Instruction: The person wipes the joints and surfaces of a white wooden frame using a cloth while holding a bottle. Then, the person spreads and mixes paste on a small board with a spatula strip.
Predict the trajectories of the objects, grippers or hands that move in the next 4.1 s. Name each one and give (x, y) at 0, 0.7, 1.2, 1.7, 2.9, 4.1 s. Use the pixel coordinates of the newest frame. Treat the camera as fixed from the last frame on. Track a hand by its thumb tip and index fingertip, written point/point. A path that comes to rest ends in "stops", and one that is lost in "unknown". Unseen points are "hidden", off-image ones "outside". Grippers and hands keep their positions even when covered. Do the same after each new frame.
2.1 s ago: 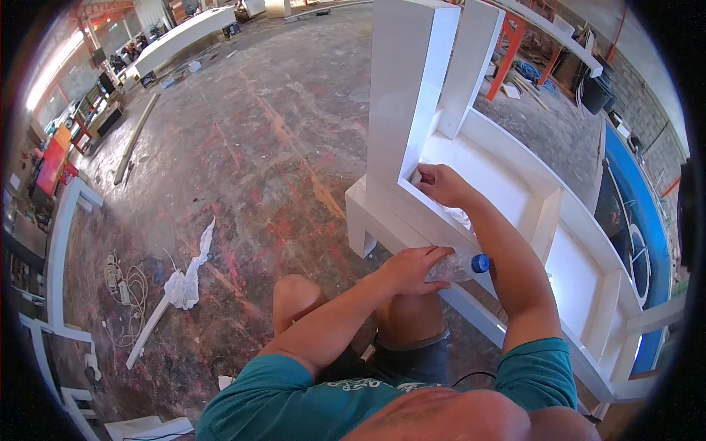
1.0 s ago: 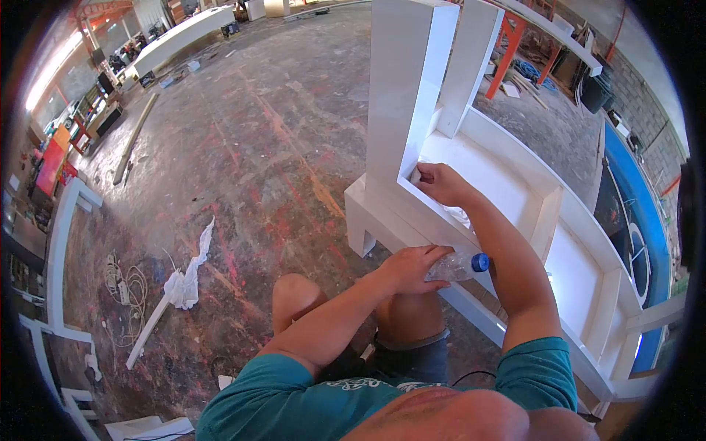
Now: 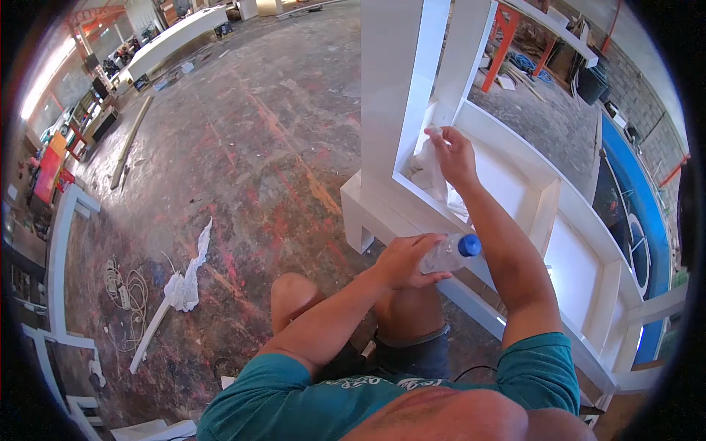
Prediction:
clear plastic bottle with blue cap: (445, 255) (420, 219) (419, 220) (417, 229) (411, 226) (393, 202)
white wiping cloth: (432, 174) (449, 200) (452, 204) (450, 205) (453, 207) (441, 146)
left hand: (446, 276)/(443, 240) (422, 230)/(427, 219) (417, 225)/(426, 218) (402, 217)/(431, 217) (400, 214)/(425, 215) (405, 214)/(384, 194)
right hand: (432, 134)/(430, 138) (421, 161)/(407, 167) (419, 158)/(407, 163) (406, 173)/(397, 176) (405, 174)/(397, 176) (443, 69)/(443, 46)

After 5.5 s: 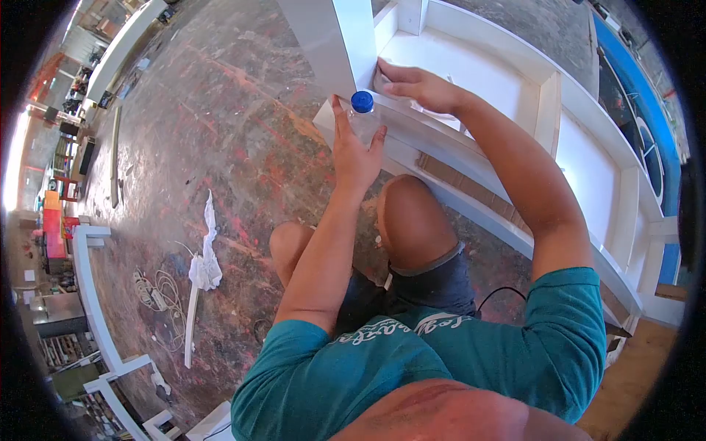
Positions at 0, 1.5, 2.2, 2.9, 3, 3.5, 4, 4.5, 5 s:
white wiping cloth: (399, 97) (402, 99) (395, 93) (400, 91) (397, 93) (401, 93) (398, 92) (397, 74) (408, 105)
right hand: (384, 85)/(378, 59) (398, 82)/(377, 65) (402, 89)/(380, 75) (399, 82)/(377, 69) (400, 87)/(380, 76) (396, 80)/(377, 65) (395, 81)/(377, 67) (395, 99)/(388, 95) (387, 93)/(378, 84)

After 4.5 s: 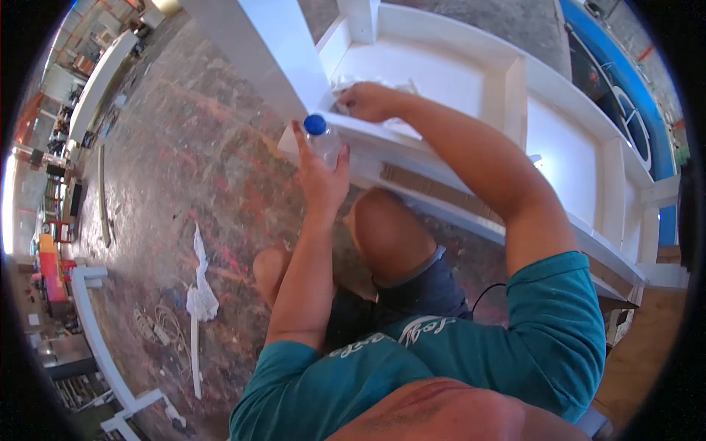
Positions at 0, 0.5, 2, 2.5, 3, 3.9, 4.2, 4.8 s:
white wiping cloth: (351, 88) (363, 119) (354, 95) (356, 94) (360, 89) (370, 83) stops
right hand: (351, 114)/(345, 111) (339, 111)/(332, 103) (316, 99)/(318, 106) (322, 100)/(332, 104) (326, 102)/(334, 107) (341, 120)/(335, 117) (340, 118)/(335, 114) (327, 102)/(342, 98)

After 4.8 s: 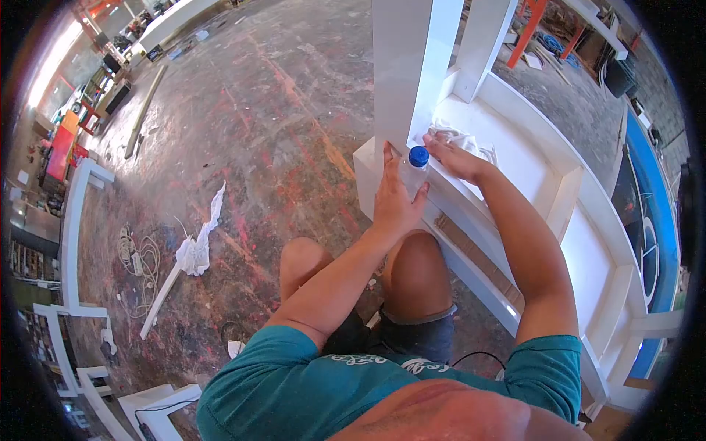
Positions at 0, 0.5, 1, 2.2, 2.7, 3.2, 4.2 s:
white wiping cloth: (461, 141) (464, 141) (464, 140) (468, 145) (445, 156) (448, 161) (465, 144)
right hand: (424, 139)/(430, 140) (429, 130)/(423, 142) (423, 139)/(426, 134) (428, 136)/(423, 145) (433, 128)/(431, 126) stops

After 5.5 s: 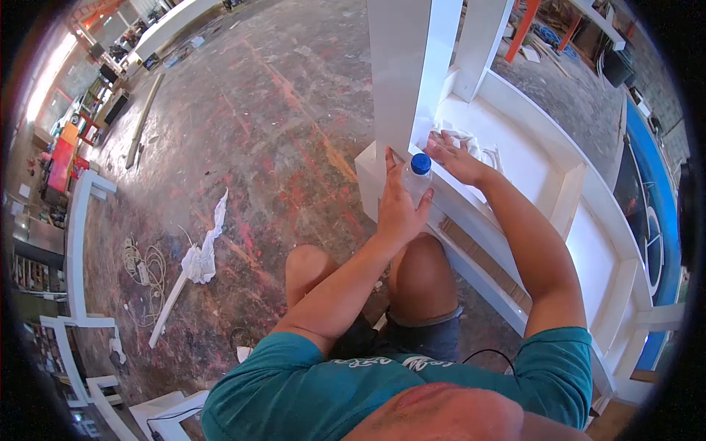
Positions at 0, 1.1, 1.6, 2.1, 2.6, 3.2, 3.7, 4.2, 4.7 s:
clear plastic bottle with blue cap: (418, 180) (402, 166) stops
white wiping cloth: (469, 147) (459, 176) (462, 152) (446, 163) (448, 163) (448, 168) (451, 163) (448, 169) (450, 173)
left hand: (427, 192)/(405, 157) (418, 184)/(375, 151) (431, 181)/(390, 149) (431, 182)/(393, 151) (429, 181)/(396, 153) (430, 181)/(392, 153) (429, 181)/(395, 154) (430, 180)/(393, 153) (428, 180)/(399, 155)
right hand: (429, 145)/(424, 147) (433, 143)/(423, 147) (433, 145)/(427, 151) (438, 136)/(424, 144) (443, 129)/(427, 136) (442, 125)/(422, 136) (447, 116)/(427, 125) (439, 144)/(430, 133) (436, 148)/(427, 139)

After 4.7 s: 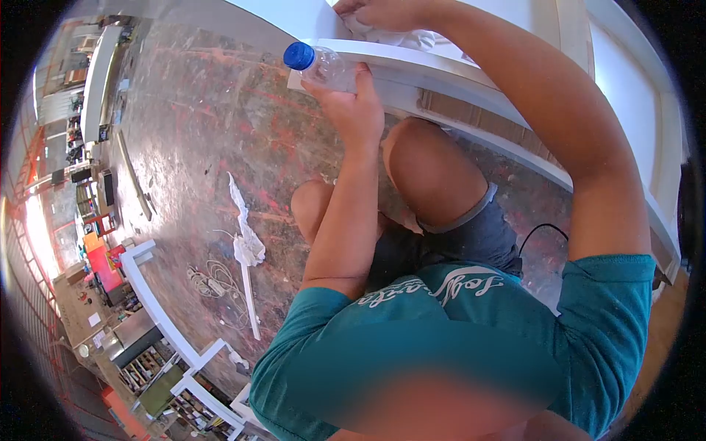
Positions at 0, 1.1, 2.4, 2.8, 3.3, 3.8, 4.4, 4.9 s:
white wiping cloth: (392, 37) (367, 5) outside outside (390, 36) (376, 26) (371, 16) (402, 35)
left hand: (362, 65)/(311, 58) (361, 63)/(310, 59) (359, 63)/(307, 59) (361, 64)/(309, 59) (361, 63)/(305, 60) (358, 66)/(308, 61) (361, 69)/(290, 67) (362, 69)/(294, 66)
right hand: (351, 22)/(339, 17) (356, 42)/(339, 31) (334, 33)/(346, 34) (353, 37)/(345, 30) (358, 13)/(343, 10) outside outside (365, 19)/(337, 13)

